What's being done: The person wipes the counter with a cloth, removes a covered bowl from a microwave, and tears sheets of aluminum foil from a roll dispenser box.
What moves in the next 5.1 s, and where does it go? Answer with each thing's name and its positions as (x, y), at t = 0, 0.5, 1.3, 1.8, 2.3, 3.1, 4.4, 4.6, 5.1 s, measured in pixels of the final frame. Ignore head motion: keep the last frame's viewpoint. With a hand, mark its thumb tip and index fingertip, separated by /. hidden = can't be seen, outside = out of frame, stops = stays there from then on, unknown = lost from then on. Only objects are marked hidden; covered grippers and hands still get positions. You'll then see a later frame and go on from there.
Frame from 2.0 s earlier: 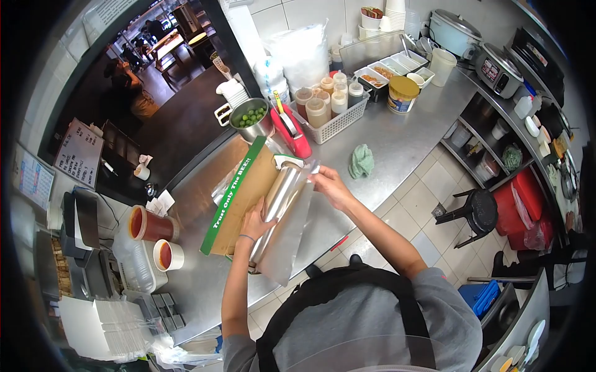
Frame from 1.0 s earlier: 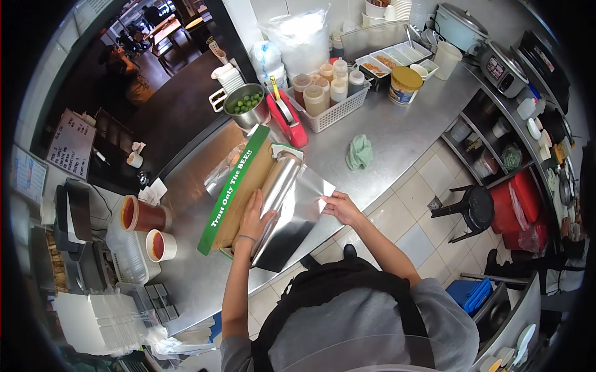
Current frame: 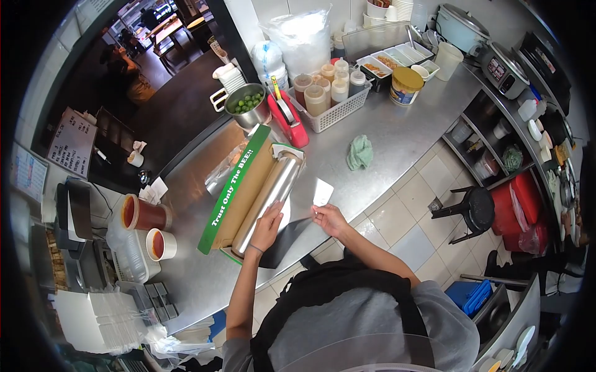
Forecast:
aluminum foil sheet: (296, 214) (297, 217) (298, 216) (296, 221) (295, 216) (296, 220) (295, 224) (294, 227) (300, 229)
left hand: (281, 213)/(282, 201) (278, 216)/(280, 204) (273, 222)/(276, 210) (267, 226)/(274, 217) (266, 227)/(273, 218) (255, 235)/(266, 229) (241, 253)/(248, 247) (239, 254)/(244, 248) (244, 259)/(242, 252)
right hand: (315, 205)/(315, 203) (314, 213)/(308, 211) (313, 214)/(307, 213) (303, 227)/(299, 225) (306, 225)/(300, 225) (301, 233)/(300, 231) (299, 244)/(299, 245) (299, 245)/(301, 245) (301, 247)/(306, 244)

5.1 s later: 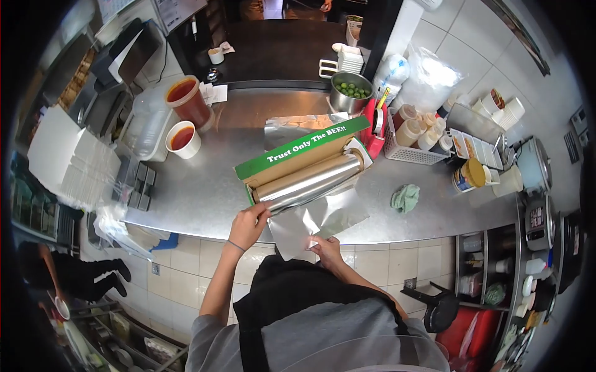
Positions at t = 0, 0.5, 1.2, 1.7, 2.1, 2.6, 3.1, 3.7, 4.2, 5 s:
aluminum foil sheet: (317, 220) (324, 225) (384, 213) (379, 79) (310, 102) (295, 124) (308, 129) stops
left hand: (268, 210)/(269, 203) (267, 216)/(269, 208) (338, 204)/(347, 187) (314, 63)/(319, 55) (273, 112)/(273, 105) (257, 132)/(259, 123) (263, 185)/(267, 183) (268, 210)/(268, 206) (270, 206)/(268, 204) (266, 201)/(264, 202)
right hand: (311, 235)/(316, 236) (320, 242)/(324, 240) (369, 237)/(369, 235) (351, 229)/(350, 219) (354, 226)/(353, 219) (395, 209)/(401, 202) (403, 187)/(401, 179) (364, 159)/(364, 161) (363, 159)/(364, 158) (376, 160)/(376, 153)

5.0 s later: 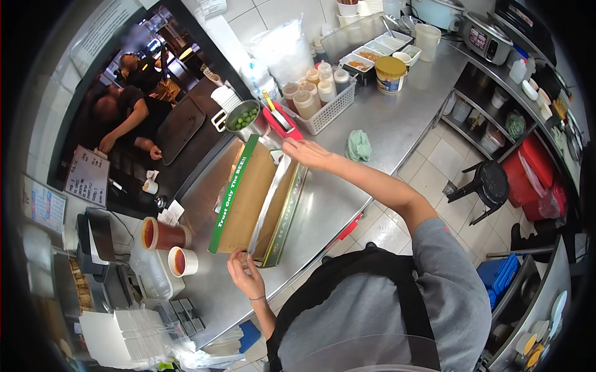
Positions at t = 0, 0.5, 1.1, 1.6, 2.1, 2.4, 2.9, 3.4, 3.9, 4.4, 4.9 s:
aluminum foil sheet: (268, 202) (275, 201) (304, 213) (294, 210) (283, 194) (278, 200) (277, 200) (284, 202) (305, 214) (303, 214) (298, 216)
left hand: (247, 254)/(247, 256) (246, 258)/(246, 260) (298, 272)/(298, 271) (284, 271)/(284, 273) (258, 264)/(257, 268) (259, 263)/(257, 267) (257, 263)/(256, 266) (264, 266)/(263, 269) (302, 273)/(303, 272) (270, 226)/(269, 213) (280, 193)/(276, 179)
right hand: (293, 151)/(288, 147) (296, 147)/(290, 143) (336, 170)/(334, 164) (310, 161)/(310, 169) (298, 142)/(293, 133) (292, 161)/(275, 137) (290, 155)/(276, 131) (295, 157)/(283, 135) (332, 175)/(325, 181) (325, 193)/(324, 193) (320, 194)/(321, 195)

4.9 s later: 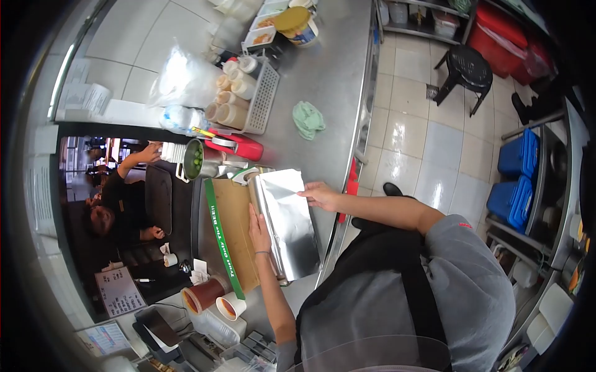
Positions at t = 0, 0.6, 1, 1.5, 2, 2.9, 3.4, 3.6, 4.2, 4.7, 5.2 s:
green cardboard foil dispenser box: (242, 231) (241, 230) (240, 233) (241, 230) (238, 225) (237, 214) (238, 218) (238, 217) (248, 230) (244, 233) (239, 238)
aluminum foil sheet: (290, 223) (291, 225) (289, 222) (291, 223) (292, 221) (293, 221) (295, 220) (295, 221) (300, 228) (298, 228) (302, 231)
left hand: (261, 214)/(250, 202) (262, 212)/(251, 202) (262, 213)/(251, 202) (260, 214)/(250, 203) (276, 221)/(270, 205) (273, 225)/(269, 206) (274, 234)/(271, 219) (276, 232)/(273, 217) (268, 240)/(267, 227) (271, 267)/(265, 255) (270, 275)/(263, 263)
right hand: (297, 191)/(299, 190) (297, 194)/(301, 196) (298, 191)/(296, 192) (300, 206)/(302, 204) (301, 204)/(304, 205) (306, 225)/(307, 219) (306, 228)/(303, 225) (308, 232)/(306, 226) (309, 233)/(314, 228) (310, 230)/(312, 228) (313, 237)/(312, 230)

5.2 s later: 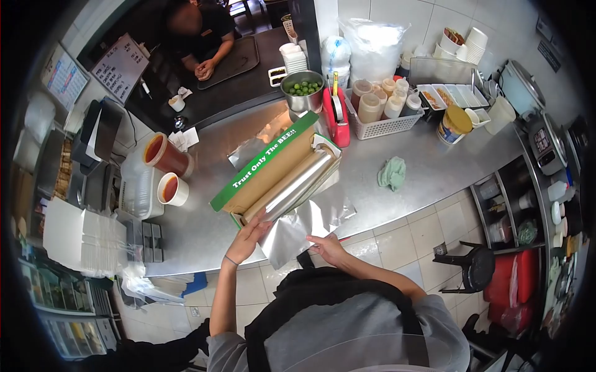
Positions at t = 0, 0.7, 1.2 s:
aluminum foil sheet: (306, 223) (310, 229) (318, 236)
left hand: (262, 223)/(265, 209) (259, 232)/(258, 220) (270, 233)/(270, 219)
right hand: (309, 235)/(312, 231) (309, 242)/(319, 238) (321, 244)/(324, 245)

